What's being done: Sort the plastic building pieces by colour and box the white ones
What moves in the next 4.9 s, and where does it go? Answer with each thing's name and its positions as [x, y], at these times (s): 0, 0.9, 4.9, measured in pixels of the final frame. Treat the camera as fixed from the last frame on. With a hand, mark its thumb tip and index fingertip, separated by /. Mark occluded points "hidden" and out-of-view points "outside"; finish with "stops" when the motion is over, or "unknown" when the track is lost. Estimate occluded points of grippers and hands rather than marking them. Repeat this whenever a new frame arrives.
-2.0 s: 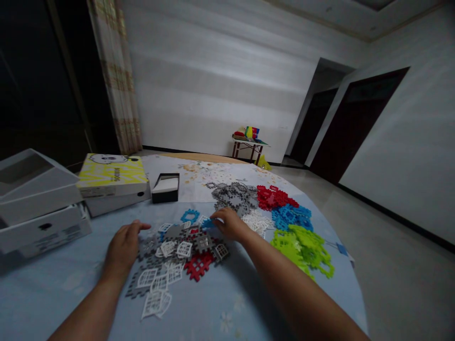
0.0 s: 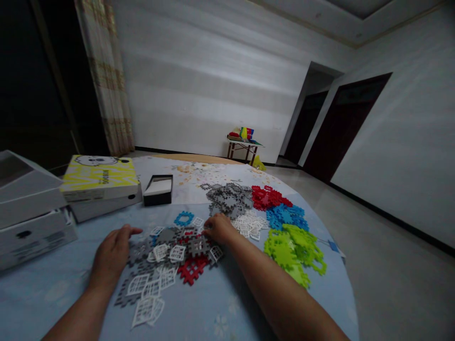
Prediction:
right hand: [203, 234]/[205, 227] [221, 248]/[216, 241] [239, 223]/[234, 216]

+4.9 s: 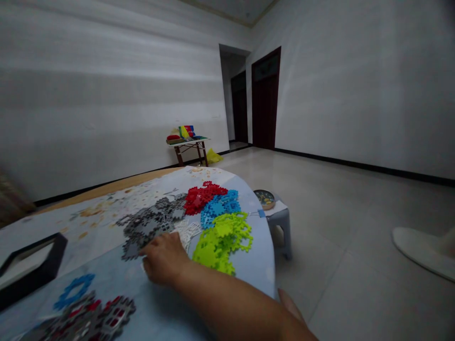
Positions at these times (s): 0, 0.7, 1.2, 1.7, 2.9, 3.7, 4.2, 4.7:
grey square piece: hidden hidden outside outside hidden [111, 332] hidden hidden
right hand: [144, 263]/[140, 257] [126, 297]/[121, 290] [131, 302]/[119, 303] outside/[79, 328] outside [133, 254]/[129, 254] [76, 338]/[68, 331] outside

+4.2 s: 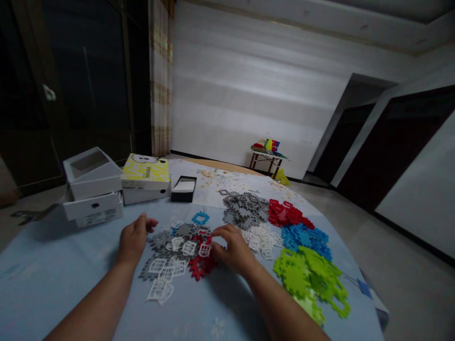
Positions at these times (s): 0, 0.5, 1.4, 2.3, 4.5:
grey square piece: hidden hidden [221, 255] [244, 206] hidden
red open frame piece: hidden hidden [216, 255] [216, 255] [276, 211]
right hand: [214, 244]/[211, 236] [209, 248]/[204, 250] [222, 259]/[223, 244] [245, 208]/[243, 207] [274, 205]/[273, 205]

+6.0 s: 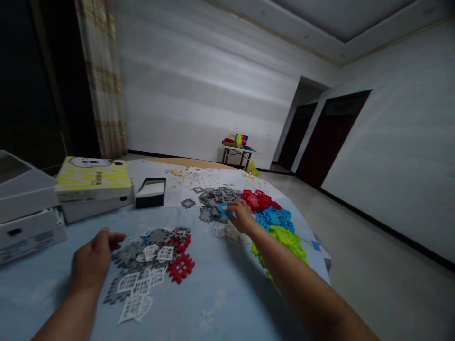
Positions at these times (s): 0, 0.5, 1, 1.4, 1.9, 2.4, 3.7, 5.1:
white window piece: [166, 253] [166, 253] [166, 253] [165, 254] [217, 218] hidden hidden hidden
left hand: [109, 231]/[122, 238] [114, 231]/[126, 239] [161, 240]/[158, 238] [164, 258]/[162, 251] [218, 220]/[212, 223] [193, 223]/[186, 221] [215, 220]/[206, 223] [140, 241]/[137, 242]
right hand: [229, 216]/[225, 212] [254, 216]/[251, 211] [210, 266]/[203, 263] [212, 270]/[204, 269] [211, 268]/[204, 267] [212, 264]/[204, 265] [210, 268]/[203, 266] [225, 227]/[237, 217]

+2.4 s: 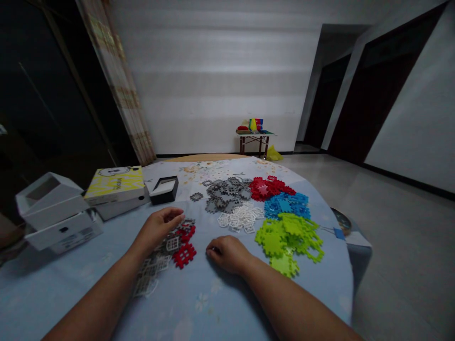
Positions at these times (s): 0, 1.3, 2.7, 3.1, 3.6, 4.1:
pile of white window pieces: [240, 218] [240, 218] [236, 221] [231, 230] [231, 235] [231, 234]
left hand: [187, 217]/[185, 214] [208, 213]/[203, 215] [147, 234]/[148, 234] stops
right hand: [211, 253]/[206, 253] [209, 256]/[205, 255] [229, 217]/[243, 206] [226, 239]/[232, 219] [236, 217]/[229, 216] [228, 215]/[222, 209]

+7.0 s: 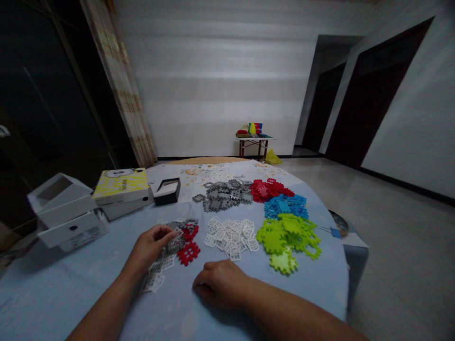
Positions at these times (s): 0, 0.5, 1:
left hand: [179, 231]/[174, 236] [203, 208]/[202, 206] [145, 243]/[143, 242]

